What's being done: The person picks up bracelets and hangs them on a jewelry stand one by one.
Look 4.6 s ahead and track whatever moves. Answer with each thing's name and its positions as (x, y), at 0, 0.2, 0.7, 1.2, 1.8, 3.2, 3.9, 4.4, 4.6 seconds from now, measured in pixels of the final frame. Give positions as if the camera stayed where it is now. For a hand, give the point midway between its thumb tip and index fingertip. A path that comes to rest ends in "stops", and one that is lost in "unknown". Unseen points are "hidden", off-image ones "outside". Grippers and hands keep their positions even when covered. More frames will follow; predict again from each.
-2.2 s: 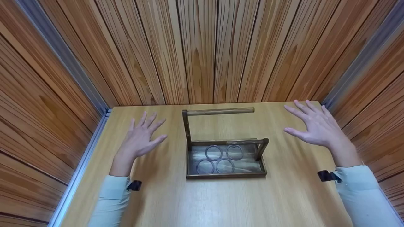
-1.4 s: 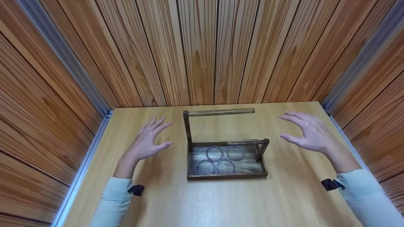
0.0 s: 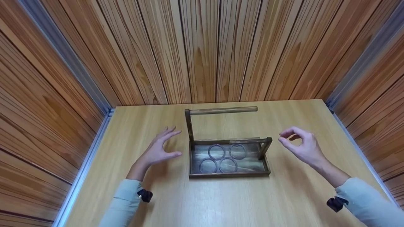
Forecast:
left hand: (185, 142) (185, 145) (189, 149) (192, 152) (193, 157) stops
right hand: (282, 138) (282, 141) (278, 150) (271, 157) (260, 163) (243, 167) (238, 163) stops

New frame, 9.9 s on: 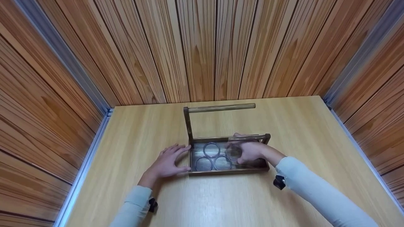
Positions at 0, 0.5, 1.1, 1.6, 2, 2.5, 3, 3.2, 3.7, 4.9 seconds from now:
translucent pink bangle bracelet: (234, 154) (236, 156) (237, 158) (238, 159) (239, 161) (241, 163) (245, 165) (247, 166) (251, 164) (257, 153)
right hand: (235, 156) (237, 160) (239, 162) (240, 163) (241, 165) (242, 167) (246, 169) (248, 170) (253, 169) (258, 157)

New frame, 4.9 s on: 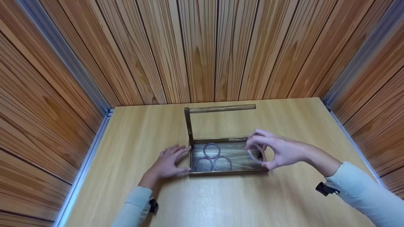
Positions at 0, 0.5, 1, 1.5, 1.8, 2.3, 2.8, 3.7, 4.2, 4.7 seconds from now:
translucent pink bangle bracelet: (257, 153) (260, 146) (263, 138) (264, 126) (264, 120) (265, 110) (262, 107) (258, 106) (255, 104) (251, 103)
right hand: (258, 158) (263, 149) (265, 140) (266, 128) (266, 122) (266, 111) (264, 108) (259, 108) (257, 105) (253, 104)

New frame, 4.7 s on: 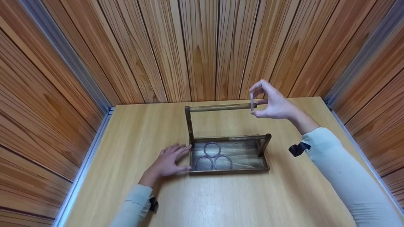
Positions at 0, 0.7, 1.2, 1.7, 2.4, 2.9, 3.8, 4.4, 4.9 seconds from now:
translucent pink bangle bracelet: (252, 102) (248, 102) (243, 102) (239, 101) (235, 102) (228, 103) (216, 104) (206, 106) (201, 107)
right hand: (254, 103) (250, 103) (245, 102) (241, 103) (236, 103) (230, 104) (218, 105) (210, 107) (203, 109)

